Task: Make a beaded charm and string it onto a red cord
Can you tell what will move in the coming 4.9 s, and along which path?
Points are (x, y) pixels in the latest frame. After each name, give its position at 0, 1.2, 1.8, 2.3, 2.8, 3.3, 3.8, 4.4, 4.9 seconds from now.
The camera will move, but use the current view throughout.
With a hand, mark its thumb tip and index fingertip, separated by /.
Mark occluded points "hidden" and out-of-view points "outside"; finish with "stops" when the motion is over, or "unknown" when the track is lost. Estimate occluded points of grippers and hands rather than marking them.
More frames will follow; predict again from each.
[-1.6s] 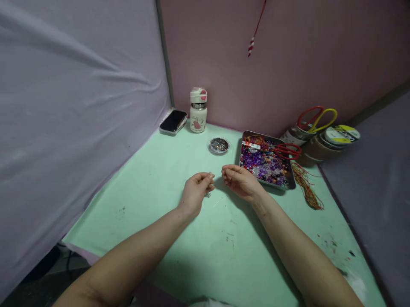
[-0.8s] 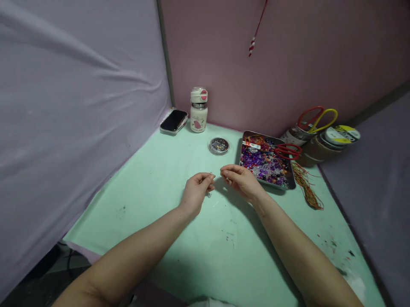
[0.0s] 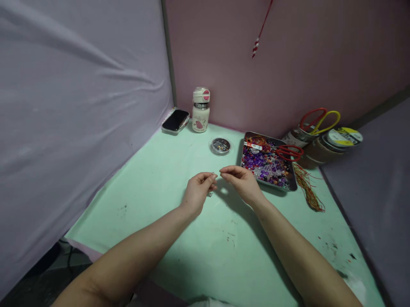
clear thread with small beaded charm: (210, 192) (220, 181) (216, 195) (219, 199) (224, 203) (224, 204) (222, 202) (217, 204) (217, 205)
left hand: (218, 174)/(216, 177) (225, 183)/(228, 174) (223, 179)/(223, 180) (229, 183)/(226, 186) (234, 189)/(230, 192) (233, 189)/(230, 192) (232, 188)/(229, 191) (229, 184)/(225, 188) (229, 185)/(225, 189)
right hand: (222, 174)/(221, 171) (230, 172)/(227, 176) (228, 171)/(227, 174) (268, 158)/(267, 158) (260, 169)/(257, 170) (259, 171)/(257, 171) (266, 165)/(263, 165) (234, 170)/(232, 167) (231, 172)/(231, 169)

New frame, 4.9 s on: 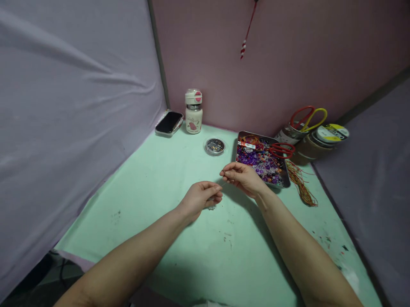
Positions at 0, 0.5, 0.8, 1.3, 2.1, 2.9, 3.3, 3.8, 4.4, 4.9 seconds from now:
clear thread with small beaded charm: (212, 206) (212, 207) (212, 207) (211, 207) (212, 207) (206, 195) (208, 194) (217, 182) (219, 187) (220, 188)
left hand: (223, 186)/(220, 190) (223, 186)/(220, 190) (223, 186)/(220, 190) (223, 186)/(220, 190) (223, 186)/(220, 190) (215, 177)/(214, 179) (215, 177)/(214, 179) (213, 177)/(213, 177) (214, 180)/(215, 179) (215, 181)/(216, 181)
right hand: (224, 173)/(225, 170) (223, 175)/(223, 172) (223, 176)/(223, 172) (223, 175)/(224, 172) (221, 178)/(222, 175) (225, 171)/(221, 170) (215, 177)/(215, 177) (223, 170)/(223, 172) (226, 175)/(223, 179) (226, 175)/(223, 178)

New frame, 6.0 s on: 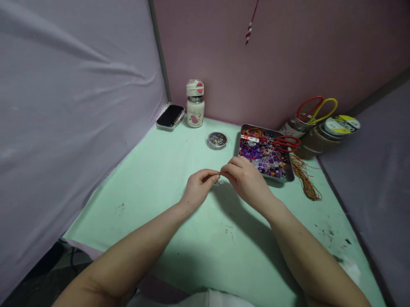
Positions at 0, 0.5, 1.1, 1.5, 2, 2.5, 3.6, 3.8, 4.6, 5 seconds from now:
clear thread with small beaded charm: (220, 182) (219, 184) (214, 184) (210, 181) (206, 178) (212, 182) (212, 185) stops
left hand: (219, 176)/(221, 176) (220, 176)/(222, 177) (215, 170)/(214, 168) (208, 164)/(208, 168) (201, 160)/(200, 163) (214, 171)/(209, 169) (219, 174)/(218, 175) stops
right hand: (222, 172)/(222, 175) (222, 173)/(222, 172) (220, 165)/(221, 168) (221, 164)/(218, 165) (224, 165)/(223, 169) (219, 170)/(217, 174) (223, 165)/(221, 165) (222, 164)/(221, 163) (220, 167)/(220, 171) (223, 163)/(219, 166)

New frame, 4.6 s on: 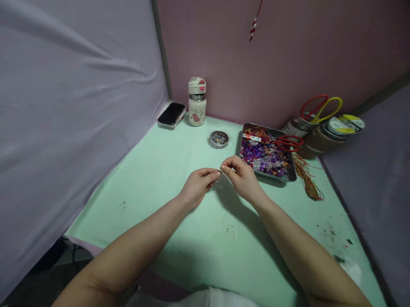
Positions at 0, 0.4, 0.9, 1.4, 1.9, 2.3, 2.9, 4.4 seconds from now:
left hand: (221, 173)/(220, 174) (221, 173)/(220, 174) (218, 169)/(216, 170) (218, 170)/(217, 171) (203, 157)/(201, 158) (197, 155)/(194, 155) (200, 156)/(199, 156) (220, 170)/(220, 175)
right hand: (222, 166)/(223, 170) (225, 162)/(221, 165) (217, 172)/(218, 175) (215, 175)/(214, 176) (208, 183)/(208, 185) (207, 180)/(205, 182) (207, 182)/(205, 182) (221, 168)/(220, 172)

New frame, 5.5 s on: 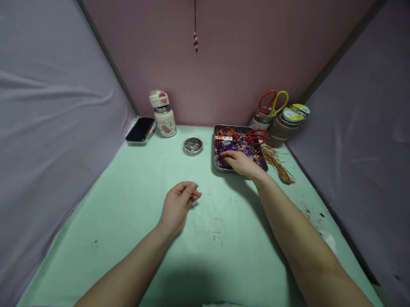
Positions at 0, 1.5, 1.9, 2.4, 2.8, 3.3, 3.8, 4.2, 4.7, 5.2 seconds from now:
tiny bead: hidden hidden hidden hidden (205, 166) (194, 178) stops
right hand: (224, 159)/(217, 157) (229, 161)/(227, 163) (230, 163)/(227, 164) (229, 157)/(229, 158) (206, 166)/(206, 165) (194, 176)/(196, 173) (195, 178)/(195, 174) stops

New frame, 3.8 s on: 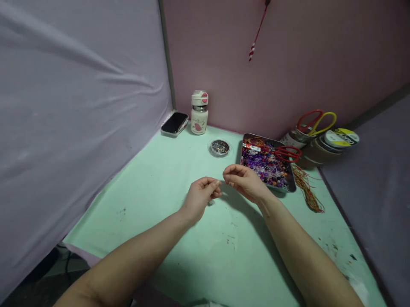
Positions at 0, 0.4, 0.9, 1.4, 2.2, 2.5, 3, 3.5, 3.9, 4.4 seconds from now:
right hand: (225, 176)/(225, 173) (225, 177)/(224, 173) (225, 178)/(225, 174) (225, 178)/(225, 174) (223, 181)/(224, 178) (222, 182)/(222, 180) (259, 165)/(256, 165) (255, 172)/(253, 174) (256, 172)/(254, 174) (233, 170)/(231, 169)

